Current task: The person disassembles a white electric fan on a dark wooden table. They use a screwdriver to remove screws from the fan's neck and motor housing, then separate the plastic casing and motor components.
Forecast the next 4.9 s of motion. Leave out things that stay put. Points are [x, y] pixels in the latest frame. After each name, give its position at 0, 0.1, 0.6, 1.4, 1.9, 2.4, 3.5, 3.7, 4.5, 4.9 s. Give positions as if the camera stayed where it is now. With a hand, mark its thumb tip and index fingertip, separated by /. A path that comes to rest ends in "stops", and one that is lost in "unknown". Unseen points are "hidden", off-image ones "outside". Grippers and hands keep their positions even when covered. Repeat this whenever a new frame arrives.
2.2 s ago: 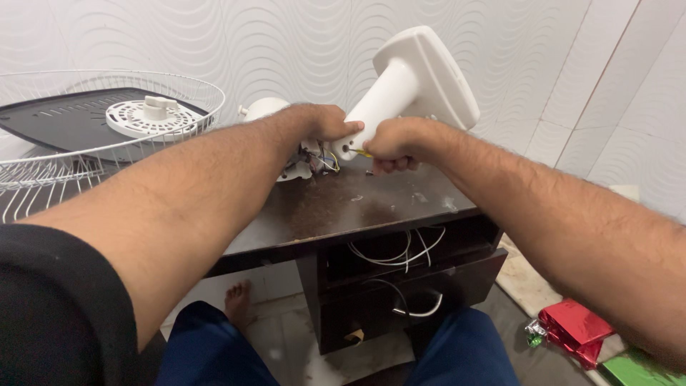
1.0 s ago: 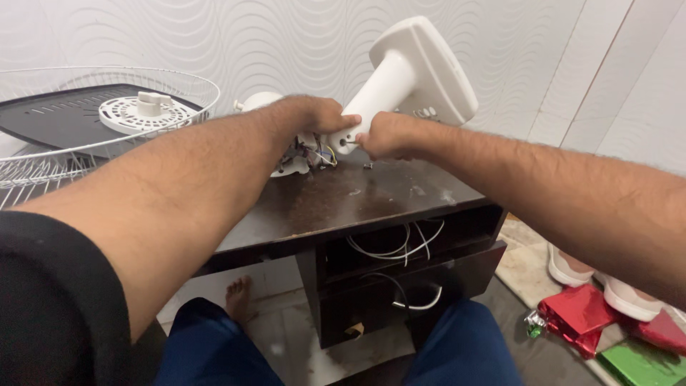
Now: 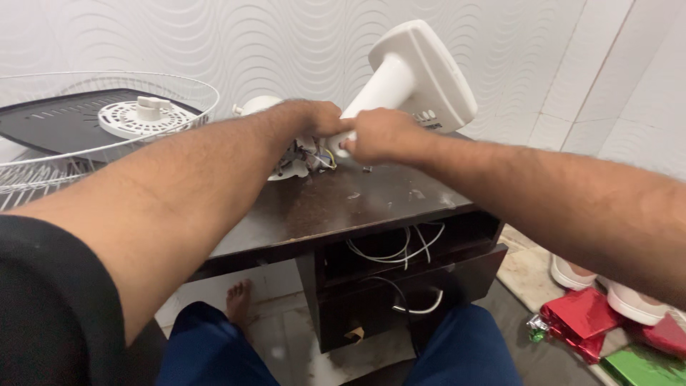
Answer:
yellow-handled screwdriver: [354, 144] [354, 144] [350, 144] [364, 146] [363, 159] [365, 155] [376, 157] [375, 157] [348, 144] [347, 143]
right hand: [345, 147]/[359, 141] [354, 122]/[374, 163] [353, 143]/[372, 136] [363, 140]/[378, 170] [367, 164]/[384, 178] [367, 161]/[379, 170] [368, 155]/[379, 161] [365, 156]/[379, 159] [359, 148]/[358, 140] [360, 140]/[378, 144]

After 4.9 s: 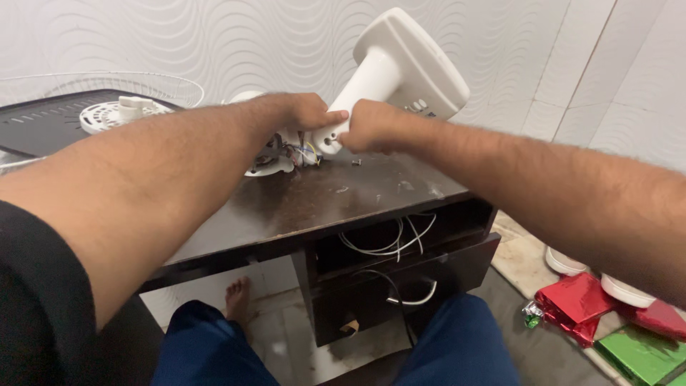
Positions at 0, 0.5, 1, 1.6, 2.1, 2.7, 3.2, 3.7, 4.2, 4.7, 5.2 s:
yellow-handled screwdriver: [337, 139] [336, 136] [336, 133] [372, 122] [400, 113] [390, 102] [299, 132] [286, 123] [289, 125] [302, 124] [298, 127]
white plastic motor cover: [247, 98] [247, 98] [247, 98] [247, 98] [247, 98] [255, 129] [253, 111] [256, 115] [250, 104] [257, 109] [259, 105]
metal fan motor: [266, 153] [266, 153] [266, 153] [266, 153] [266, 153] [251, 150] [252, 144] [249, 145] [247, 145] [260, 150] [255, 143]
left hand: [348, 115]/[315, 130] [329, 127]/[320, 131] [346, 113]/[314, 128] [331, 129]/[318, 134] [314, 73]/[294, 82] [287, 126]/[271, 104] [267, 90]/[242, 95] [283, 98]/[260, 121] [275, 105]/[234, 101] [276, 118]/[225, 112] [264, 83]/[280, 124]
right hand: [349, 137]/[367, 140] [349, 143]/[348, 136] [346, 131]/[369, 143] [351, 145]/[355, 134] [390, 115]/[397, 131] [369, 100]/[377, 122] [285, 140]/[292, 165] [268, 145]/[269, 152] [270, 146]/[273, 155] [285, 141]/[291, 153] [281, 140]/[287, 157]

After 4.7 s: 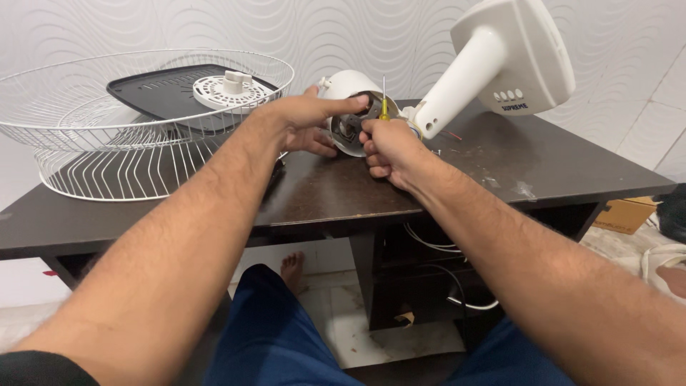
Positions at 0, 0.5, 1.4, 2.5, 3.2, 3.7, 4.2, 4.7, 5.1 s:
yellow-handled screwdriver: [384, 108] [380, 110] [382, 111] [373, 115] [373, 117] [375, 132] [360, 142] stops
white fan stand with base: [488, 55] [489, 56] [498, 61] [505, 64] [515, 59] [544, 61] [567, 72] [569, 74] [567, 89]
white plastic motor cover: [348, 88] [349, 84] [339, 80] [337, 79] [334, 57] [347, 65] [413, 79] [441, 87] [433, 90]
metal fan motor: [356, 127] [354, 119] [352, 121] [353, 119] [354, 111] [359, 120] [350, 132] [354, 138] [350, 148]
left hand: [362, 99]/[310, 92] [353, 64]/[360, 106] [343, 73]/[301, 84] [352, 72]/[300, 78] [344, 55]/[295, 64] [360, 63]/[321, 24] [392, 102]/[406, 43] [407, 122]/[428, 64] [507, 114]/[507, 80]
right hand: [364, 124]/[369, 136] [361, 122]/[365, 139] [362, 122]/[365, 139] [356, 124]/[360, 143] [363, 127]/[370, 154] [367, 139]/[379, 158] [359, 151]/[371, 166] stops

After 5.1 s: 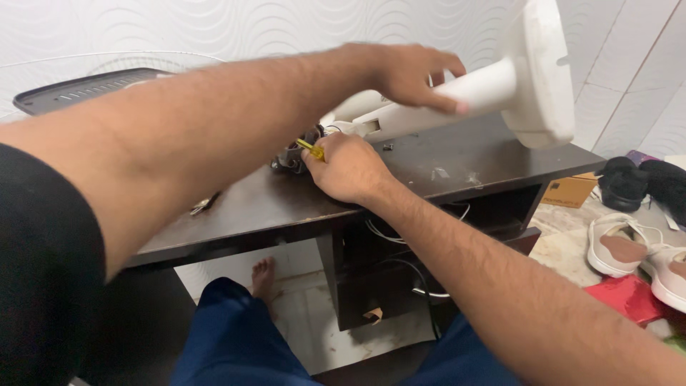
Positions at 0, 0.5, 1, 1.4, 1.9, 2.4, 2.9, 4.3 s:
yellow-handled screwdriver: [312, 149] [323, 150] [329, 145] [363, 100] [356, 94] [370, 97] [419, 92] [384, 127]
white fan stand with base: [502, 84] [493, 78] [475, 86] [486, 84] [489, 84] [500, 97] [488, 83] [444, 72]
metal fan motor: [293, 155] [300, 166] [284, 142] [289, 143] [285, 138] [289, 140] [301, 134] [311, 139]
left hand: [451, 109]/[451, 75] [462, 112]/[449, 77] [285, 15]/[282, 24] [278, 131]/[253, 110] [303, 147]/[254, 112] [306, 147]/[259, 120] [320, 156]/[269, 118] [256, 148]/[252, 141]
right hand: [306, 155]/[321, 168] [309, 155]/[317, 159] [309, 146]/[338, 157] [350, 102]/[352, 99] [349, 105]/[338, 109] [361, 101]/[361, 118] [411, 96]/[406, 115] [372, 141]/[386, 143]

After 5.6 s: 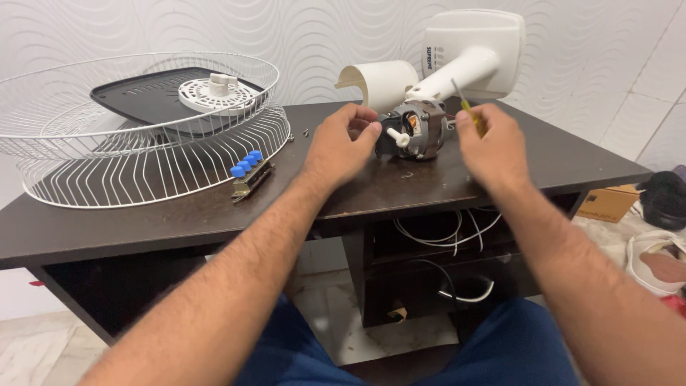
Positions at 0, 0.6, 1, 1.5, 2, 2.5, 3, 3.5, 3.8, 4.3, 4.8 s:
yellow-handled screwdriver: [468, 108] [424, 135] [439, 105] [409, 143] [425, 132] [505, 94] [484, 114] stops
white plastic motor cover: [381, 84] [381, 84] [381, 84] [381, 84] [381, 84] [381, 84] [391, 82] outside [129, 48] [154, 56] [165, 50]
left hand: [375, 129]/[372, 119] [363, 149]/[357, 140] [379, 155]/[371, 157] [373, 154]/[363, 120] [376, 148]/[374, 122] [371, 106]/[364, 100] [360, 76]/[359, 81] outside [100, 45]/[94, 54] [136, 68]/[125, 69] outside
right hand: [464, 117]/[470, 120] [433, 144]/[428, 137] [439, 114]/[441, 110] [392, 139]/[408, 151] [411, 132]/[425, 142] [486, 93]/[489, 112] [467, 117]/[464, 131] [460, 118]/[459, 132] stops

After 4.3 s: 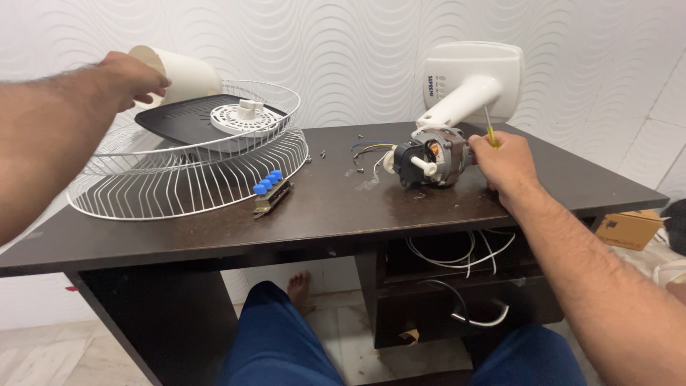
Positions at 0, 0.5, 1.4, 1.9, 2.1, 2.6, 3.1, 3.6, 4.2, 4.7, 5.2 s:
yellow-handled screwdriver: [491, 133] [491, 132] [533, 125] [531, 144] [530, 144] [539, 133] [541, 134] [548, 132] [558, 125] [475, 117] [419, 135]
white fan stand with base: [474, 90] [474, 90] [405, 88] [396, 91] [387, 79] [383, 93] [381, 89] [357, 81] [353, 82] [359, 88] [359, 88]
metal fan motor: [431, 158] [430, 157] [480, 157] [476, 159] [470, 152] [479, 145] [479, 139] [485, 140] stops
left hand: [165, 86]/[155, 87] [178, 4]/[177, 5] [492, 177]/[463, 126] [500, 178]/[457, 123] [440, 118]/[418, 119] [390, 131]/[400, 107] [408, 97]/[399, 114] [400, 96]/[396, 112] [393, 98]/[374, 108] [479, 90]/[484, 100] [426, 146]/[428, 154]
right hand: [473, 138]/[471, 151] [473, 138]/[473, 152] [519, 120]/[504, 146] [495, 144]/[499, 150] [499, 146]/[499, 151] [510, 140]/[506, 143] [510, 137]/[505, 140] [522, 133]/[516, 142] [533, 118]/[532, 122] [462, 130]/[480, 86] [500, 127]/[512, 127]

